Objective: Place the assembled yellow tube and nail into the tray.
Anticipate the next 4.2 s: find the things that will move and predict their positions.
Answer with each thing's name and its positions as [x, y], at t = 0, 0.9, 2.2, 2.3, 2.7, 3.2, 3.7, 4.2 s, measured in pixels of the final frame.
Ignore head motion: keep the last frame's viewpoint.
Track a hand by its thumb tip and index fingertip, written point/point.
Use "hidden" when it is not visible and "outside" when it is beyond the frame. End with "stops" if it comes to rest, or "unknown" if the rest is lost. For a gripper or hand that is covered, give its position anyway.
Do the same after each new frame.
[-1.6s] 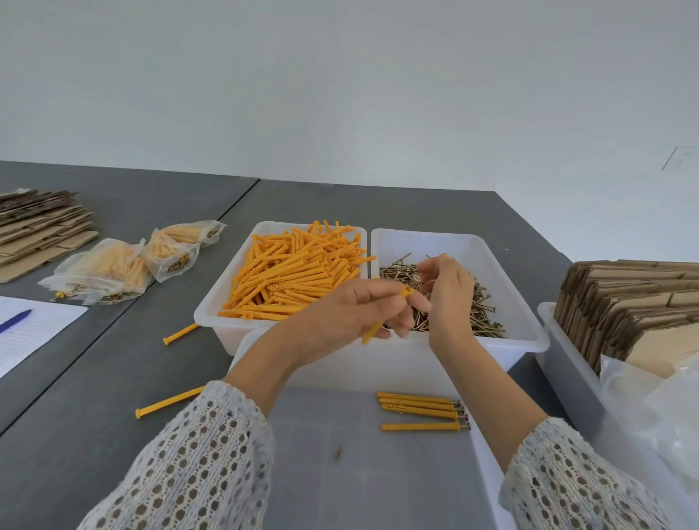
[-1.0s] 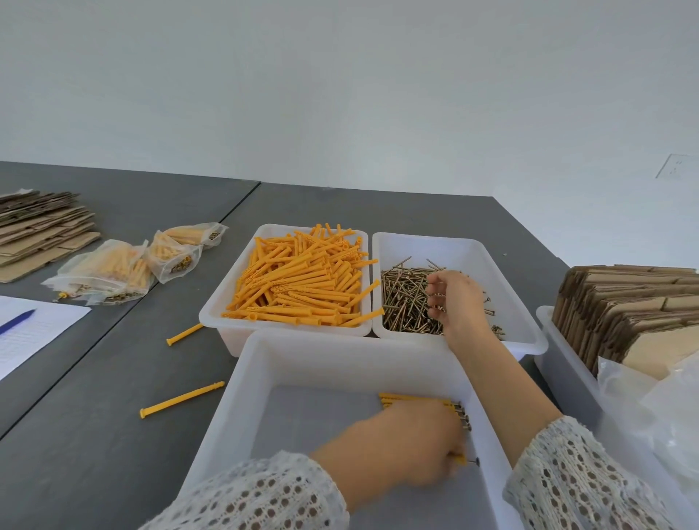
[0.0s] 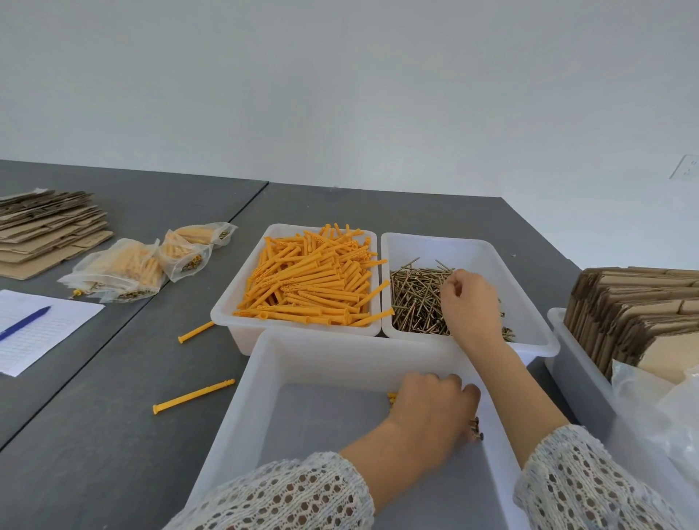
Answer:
yellow plastic tube: hidden hidden [380, 290] [381, 294] [372, 290] [357, 277] [353, 276] [352, 288]
metal nail: hidden hidden [454, 255] [434, 259] [392, 280] [383, 277] [377, 277] [373, 289]
left hand: [478, 417]/[462, 392] [351, 308]/[332, 300] [393, 285]/[392, 289] [396, 287]/[381, 307] [378, 281]/[363, 303] [360, 271]/[363, 280] [351, 269]/[356, 280] [356, 280]/[359, 293]
right hand: [453, 286]/[443, 295] [448, 306]/[449, 317] [446, 265]/[454, 259] [437, 266]/[438, 261] [401, 278]/[381, 270] [400, 280]/[381, 273] [402, 281]/[380, 275] [393, 289]/[375, 288]

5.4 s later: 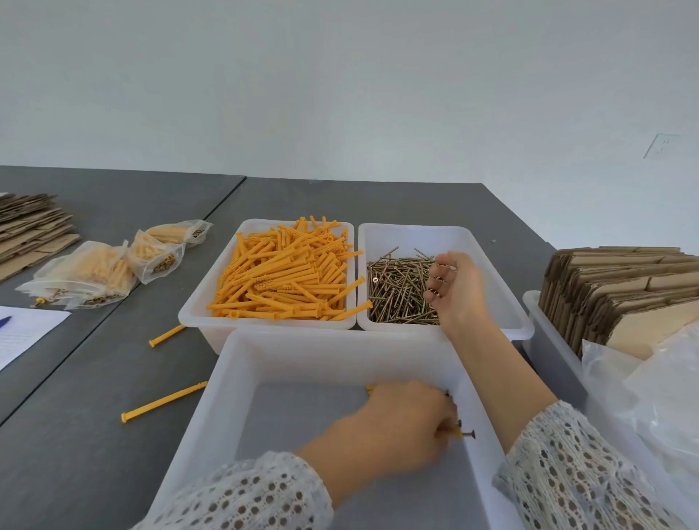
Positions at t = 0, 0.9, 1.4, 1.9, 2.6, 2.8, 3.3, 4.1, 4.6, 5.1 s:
yellow plastic tube: [437, 433] [420, 428] [411, 425] stops
yellow plastic tube: hidden hidden hidden hidden hidden hidden [335, 268] [349, 287] [346, 284] [343, 289]
metal nail: hidden hidden hidden hidden [401, 257] [398, 259] [407, 263] [399, 262] [402, 268] [371, 277]
left hand: [438, 422]/[435, 428] [462, 378]/[440, 381] [329, 284]/[321, 266] [317, 287]/[299, 272] [305, 299]/[334, 283] [302, 295]/[332, 275] [338, 273]/[344, 266] [363, 283]/[359, 287] stops
right hand: [443, 259]/[436, 261] [411, 288]/[412, 295] [400, 302]/[412, 304] [409, 290]/[414, 300] [402, 262]/[395, 258] [402, 263]/[395, 260] [415, 260]/[408, 252] [406, 261]/[403, 252] [419, 261]/[416, 256] [385, 256]/[373, 266]

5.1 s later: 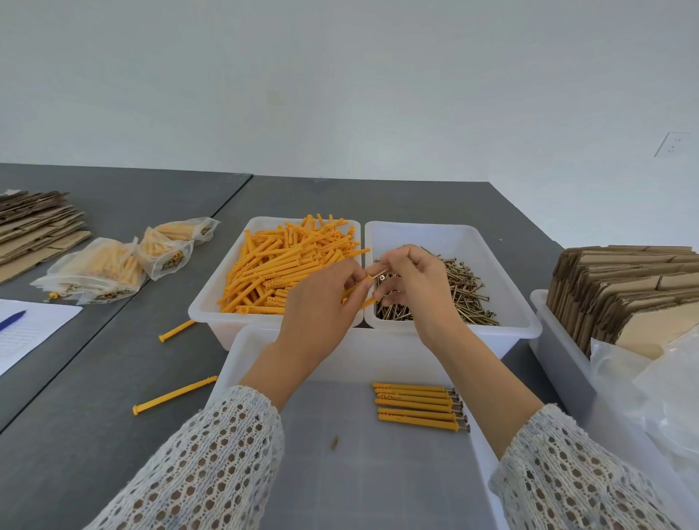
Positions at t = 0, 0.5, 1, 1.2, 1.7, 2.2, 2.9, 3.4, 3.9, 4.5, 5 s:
yellow plastic tube: [351, 286] [422, 353] [448, 466] [451, 464] hidden hidden [420, 438] stops
metal nail: [379, 274] [452, 351] [470, 468] [474, 466] hidden hidden [467, 438] stops
yellow plastic tube: hidden hidden hidden hidden hidden hidden hidden hidden hidden [355, 258] [363, 270]
left hand: [366, 279]/[363, 287] [444, 356]/[433, 358] [457, 450]/[432, 448] [468, 447]/[445, 439] [463, 418]/[455, 409] [484, 413]/[465, 406] [330, 286]/[319, 263] [312, 287]/[300, 281] [317, 255]/[316, 261] [354, 261]/[355, 275] [366, 269]/[361, 286]
right hand: [392, 253]/[381, 263] [456, 256]/[436, 258] [447, 259]/[432, 260] [440, 263]/[426, 261] [435, 264]/[422, 261] [438, 269]/[428, 278] [418, 298]/[427, 310] [422, 294]/[428, 307] [426, 294]/[431, 310] [424, 306]/[426, 306] [438, 300]/[430, 292]

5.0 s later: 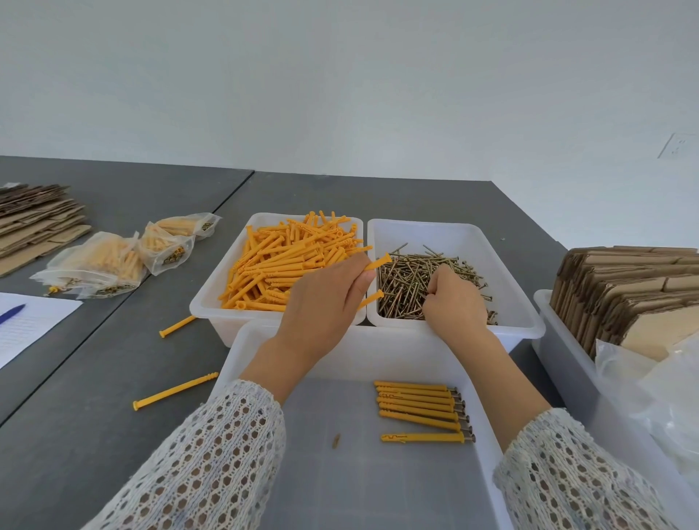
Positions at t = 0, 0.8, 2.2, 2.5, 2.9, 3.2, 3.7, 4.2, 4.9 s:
yellow plastic tube: [367, 268] [352, 259] [364, 282] [366, 281] [401, 291] [426, 371] [450, 458] [438, 452] [423, 445]
metal nail: hidden [436, 254] [406, 268] [388, 276] [425, 277] [463, 338] [476, 459] [474, 454] [471, 447]
left hand: [370, 266]/[364, 284] [335, 281]/[368, 230] [370, 279]/[382, 269] [372, 278]/[376, 278] [408, 283]/[408, 293] [447, 351]/[451, 352] [459, 442]/[451, 441] [477, 434]/[461, 413] [353, 283]/[351, 277]
right hand: [440, 299]/[433, 291] [445, 247]/[441, 244] [429, 249]/[431, 249] [390, 255]/[389, 261] [453, 252]/[427, 260] [457, 260]/[437, 262] [463, 272]/[443, 267] [457, 266]/[436, 269] [421, 298]/[432, 303]

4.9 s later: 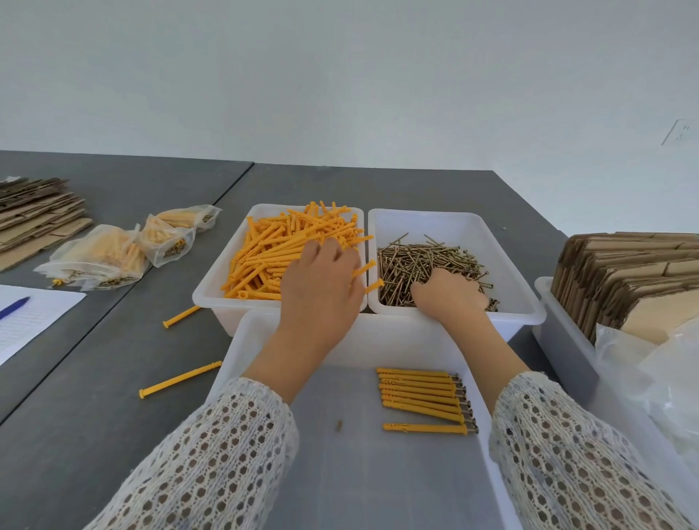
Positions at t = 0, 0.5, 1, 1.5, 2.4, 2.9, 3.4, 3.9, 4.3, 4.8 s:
yellow plastic tube: hidden hidden hidden [326, 247] [342, 254] [352, 260] [350, 261] [349, 262] [356, 271] [389, 283]
metal nail: hidden hidden [425, 245] [433, 224] [383, 249] [374, 255] [377, 255] [371, 261] [375, 269] [409, 279]
left hand: [354, 271]/[352, 266] [319, 276]/[297, 262] [313, 274]/[303, 260] [320, 239]/[331, 243] [351, 241]/[336, 283] [354, 251]/[355, 261] [354, 258]/[362, 257] [352, 256]/[357, 262] [353, 263]/[367, 266] [392, 278]/[398, 281]
right hand: [422, 287]/[433, 292] [433, 275]/[436, 290] [432, 257]/[423, 257] [427, 246]/[412, 233] [389, 251]/[375, 232] [371, 264]/[366, 255] [378, 256]/[367, 251] [379, 261]/[366, 258] [379, 261]/[374, 269] [407, 226]/[382, 239]

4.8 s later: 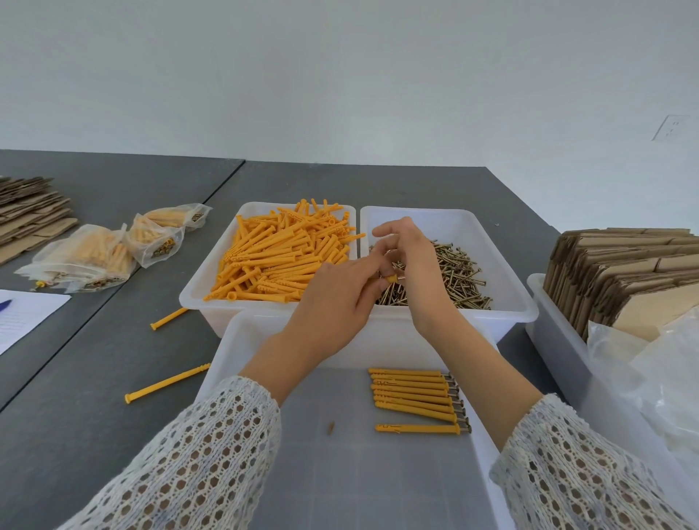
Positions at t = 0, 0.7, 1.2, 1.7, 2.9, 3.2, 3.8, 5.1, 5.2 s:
yellow plastic tube: [380, 282] [402, 424] [443, 450] hidden [420, 437] stops
metal nail: [401, 278] [442, 377] [474, 454] hidden [469, 443] stops
yellow plastic tube: hidden hidden hidden hidden hidden hidden [300, 257] [346, 255] [343, 257]
left hand: [383, 277]/[389, 280] [439, 412]/[431, 403] [456, 429]/[445, 427] [469, 424]/[458, 396] [326, 279]/[311, 267] [318, 274]/[320, 269] [287, 255]/[291, 247] [319, 246]/[342, 247] [319, 247]/[341, 248]
right hand: [397, 224]/[373, 238] [442, 229]/[413, 238] [428, 236]/[406, 242] [417, 251]/[402, 259] [390, 291]/[379, 296] [401, 280]/[388, 286] [374, 289]/[366, 281] [377, 254]/[385, 263] [375, 257]/[383, 264]

